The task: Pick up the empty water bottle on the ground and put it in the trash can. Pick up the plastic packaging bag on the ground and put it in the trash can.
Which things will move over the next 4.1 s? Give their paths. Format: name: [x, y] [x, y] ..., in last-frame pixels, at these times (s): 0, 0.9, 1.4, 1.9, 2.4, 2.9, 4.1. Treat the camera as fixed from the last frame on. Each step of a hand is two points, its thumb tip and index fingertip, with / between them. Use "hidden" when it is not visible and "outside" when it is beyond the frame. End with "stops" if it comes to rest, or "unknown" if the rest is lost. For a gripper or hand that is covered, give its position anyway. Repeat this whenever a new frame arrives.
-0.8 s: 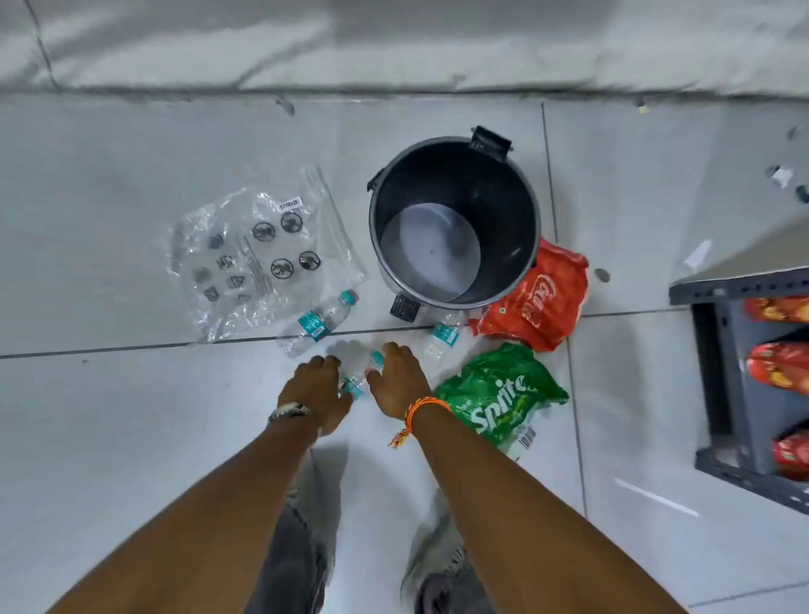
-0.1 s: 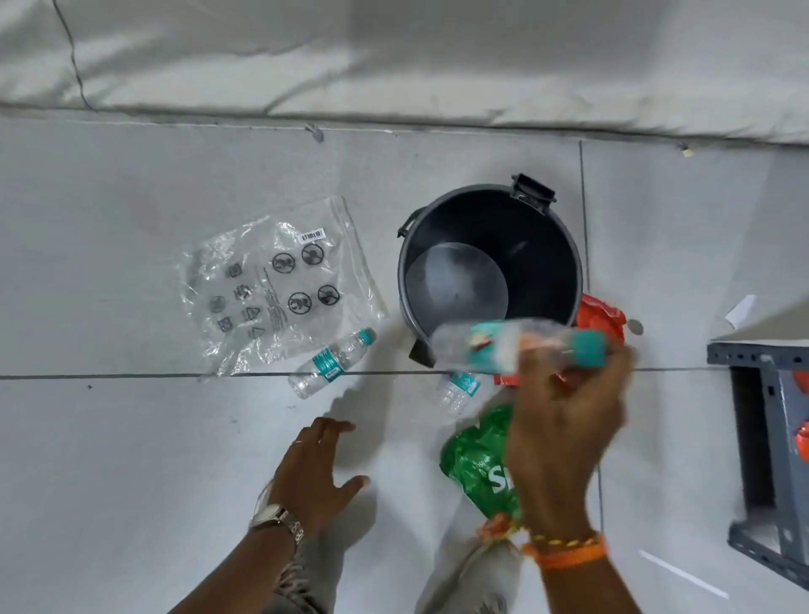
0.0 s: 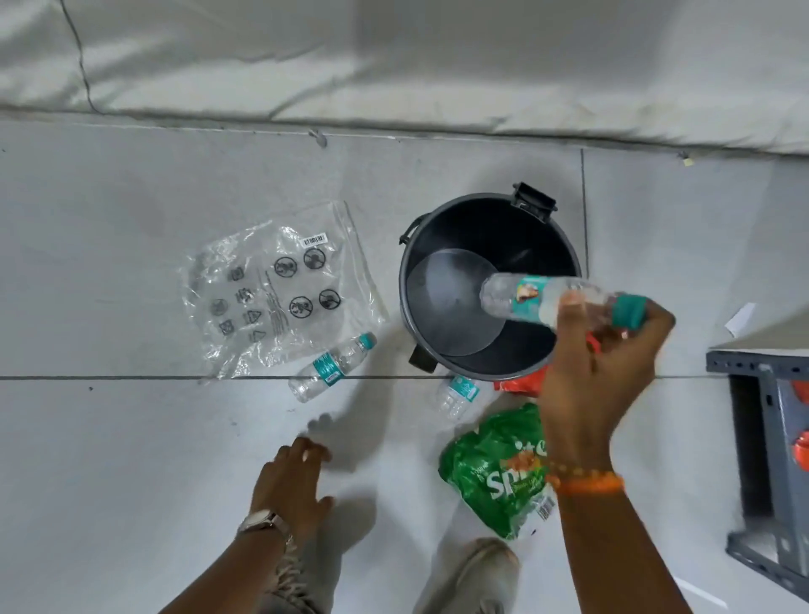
small clear water bottle with teal label: [560, 303] [437, 295] [437, 295] [437, 295] [437, 295] [437, 295] hidden
small clear water bottle with teal label: [331, 366] [343, 377] [520, 262] [466, 283] [466, 283] [466, 283] hidden
clear printed plastic bag: [283, 292] [283, 292] [283, 292] [283, 292] [280, 315] [298, 356] [578, 298]
green Sprite packaging bag: [499, 468] [499, 468] [499, 468] [499, 468] [499, 468] [499, 468] [513, 456]
left hand: [336, 496]/[331, 455] [322, 492]/[325, 463] [342, 504]/[346, 473] [336, 496]/[335, 470] [343, 470]/[338, 449] [362, 478]/[362, 473] [425, 330]/[414, 283]
right hand: [572, 290]/[609, 296] [341, 386]/[327, 354] [490, 261]/[543, 240] [300, 337]/[301, 317] [324, 350]/[315, 339] [425, 352]/[388, 321] [481, 468]/[536, 433]

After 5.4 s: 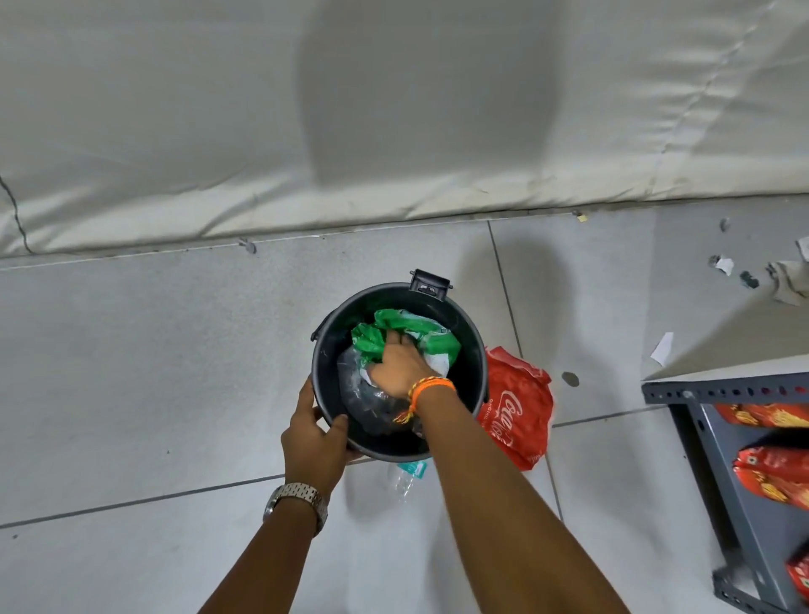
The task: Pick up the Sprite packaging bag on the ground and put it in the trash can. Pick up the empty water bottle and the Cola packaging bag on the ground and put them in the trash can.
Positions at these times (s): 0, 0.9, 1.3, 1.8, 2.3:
small clear water bottle with teal label: [408, 476] [451, 461] [377, 400] [385, 416] [385, 416]
red Coca-Cola packaging bag: [514, 408] [514, 408] [514, 408] [525, 401] [593, 377]
right hand: [373, 367]/[394, 332] [427, 453]/[464, 473] [387, 429]/[392, 385] [493, 444]/[531, 365] [591, 394]/[627, 373]

